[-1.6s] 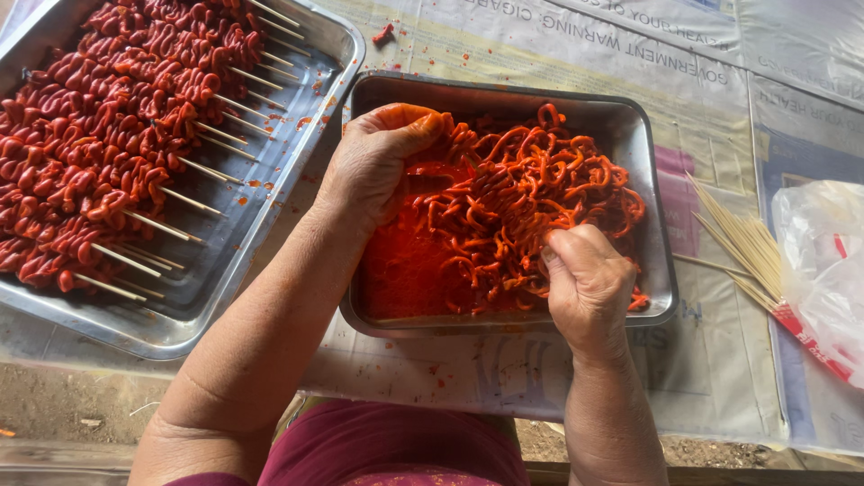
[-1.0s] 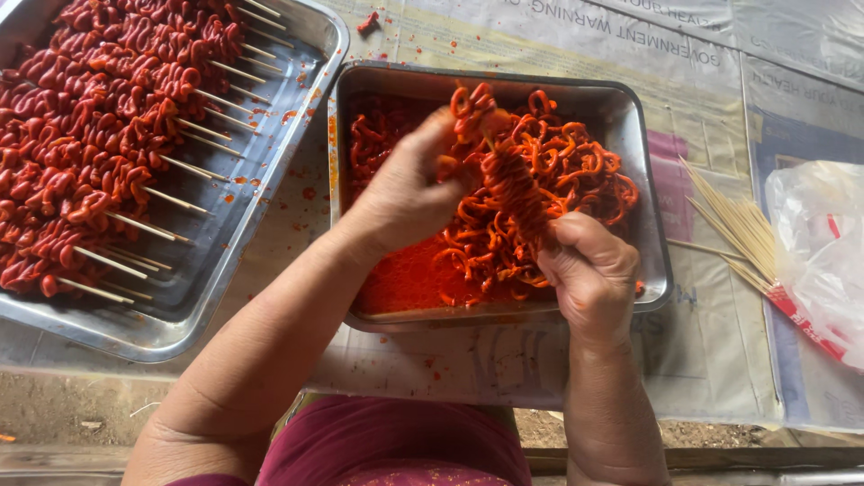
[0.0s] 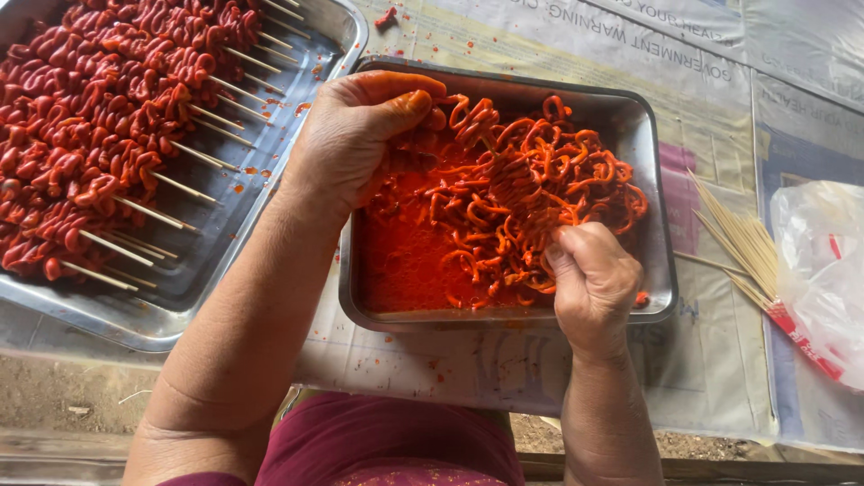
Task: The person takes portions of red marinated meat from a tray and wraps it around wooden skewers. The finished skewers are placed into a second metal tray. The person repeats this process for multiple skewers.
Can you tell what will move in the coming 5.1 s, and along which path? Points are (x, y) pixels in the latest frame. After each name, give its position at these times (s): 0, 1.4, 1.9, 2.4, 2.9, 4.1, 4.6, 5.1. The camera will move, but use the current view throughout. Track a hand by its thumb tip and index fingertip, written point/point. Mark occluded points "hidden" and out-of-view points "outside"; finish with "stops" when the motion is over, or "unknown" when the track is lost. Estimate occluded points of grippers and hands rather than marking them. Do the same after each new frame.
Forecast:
wooden skewer with coiled red meat: (514, 182) (490, 192) (504, 174) (494, 180) stops
strand of red marinated meat: (437, 112) (455, 134) (435, 138) (440, 117) (440, 120) (433, 121) stops
left hand: (422, 94)/(435, 93) (449, 111)/(463, 110) (439, 105)/(446, 124) (425, 95)/(438, 98) (430, 103)/(444, 110) (422, 100)/(422, 95) stops
right hand: (550, 241)/(557, 237) (530, 241)/(532, 237) (536, 242)/(537, 235) (531, 241)/(533, 236) (533, 241)/(537, 235) (538, 240)/(540, 234) stops

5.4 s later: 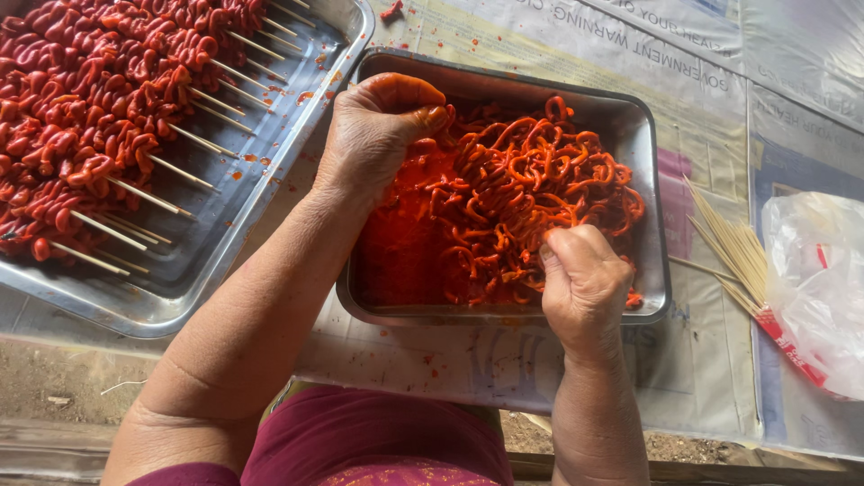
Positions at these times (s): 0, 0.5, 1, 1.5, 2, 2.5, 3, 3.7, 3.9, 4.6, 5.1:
wooden skewer with coiled red meat: (504, 184) (565, 156) (619, 158) (544, 173) (511, 176) (507, 172) (506, 177) (501, 173) (494, 175) (493, 171) (495, 167)
strand of red marinated meat: (445, 124) (530, 116) (537, 77) (459, 102) (464, 115) (451, 97) (451, 106) (449, 113) (442, 106) (448, 108) (430, 126)
left hand: (445, 111)/(441, 99) (520, 120)/(523, 108) (534, 84)/(536, 104) (444, 115)/(463, 74) (461, 95)/(459, 112) (446, 93)/(456, 90) (445, 93)/(453, 99) (440, 108)/(452, 94) (430, 89)/(435, 80) (446, 99)/(450, 90) (432, 86)/(438, 119)
right hand: (546, 243)/(545, 239) (576, 222)/(576, 220) (617, 233)/(611, 230) (569, 242)/(569, 239) (545, 242)/(548, 235) (539, 241)/(542, 234) (542, 236)/(545, 232) (540, 237)/(543, 231) (537, 237)/(539, 230) stops

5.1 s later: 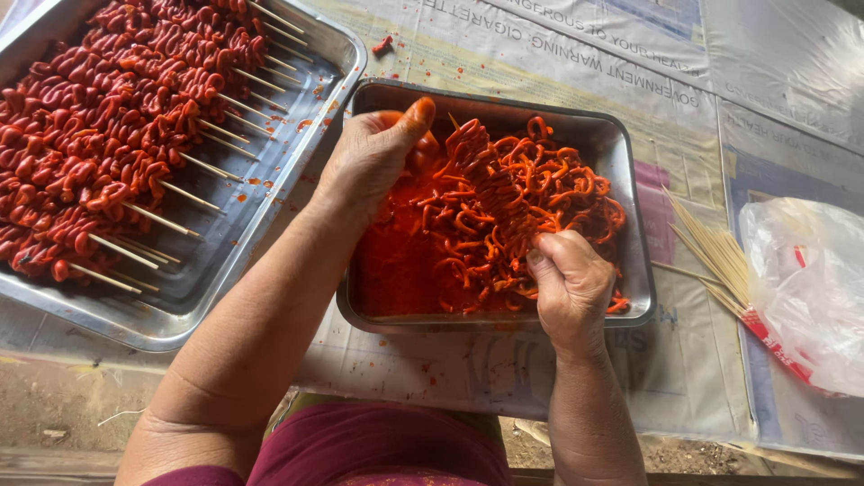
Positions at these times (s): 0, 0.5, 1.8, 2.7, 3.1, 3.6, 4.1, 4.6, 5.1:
wooden skewer with coiled red meat: (493, 184) (491, 188) (521, 181) (506, 180) (491, 188) (490, 187) (501, 177) (490, 182) (492, 184)
strand of red marinated meat: (429, 149) (444, 126) (475, 142) (454, 140) (434, 131) (435, 132) (449, 128) (435, 116) (442, 127)
left hand: (430, 112)/(436, 142) (433, 113)/(447, 115) (484, 169)/(489, 164) (446, 147)/(453, 129) (424, 117)/(430, 109) (427, 122)/(426, 107) (442, 114)/(434, 111) (427, 107)/(437, 109) (434, 119)/(441, 119)
right hand: (533, 248)/(533, 240) (529, 250)/(533, 244) (553, 248)/(552, 243) (543, 247)/(545, 244) stops

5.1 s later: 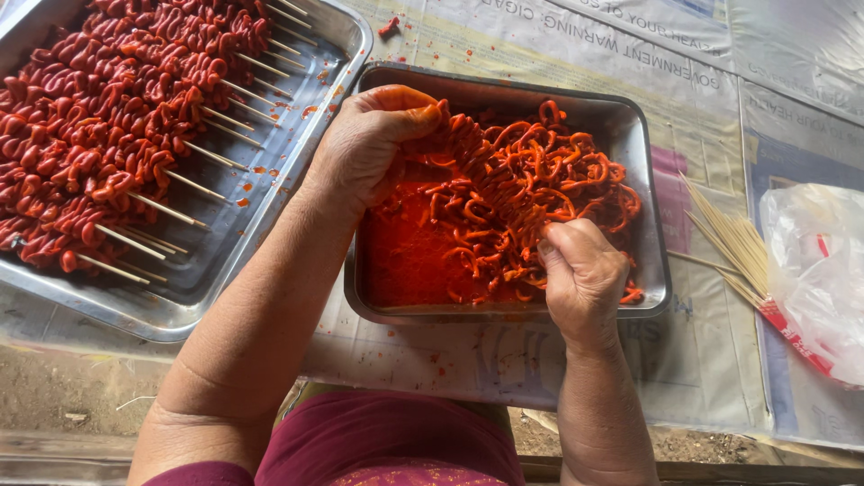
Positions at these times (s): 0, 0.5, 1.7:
left hand: (435, 106)/(442, 106) (438, 124)/(453, 93) (438, 114)/(447, 109)

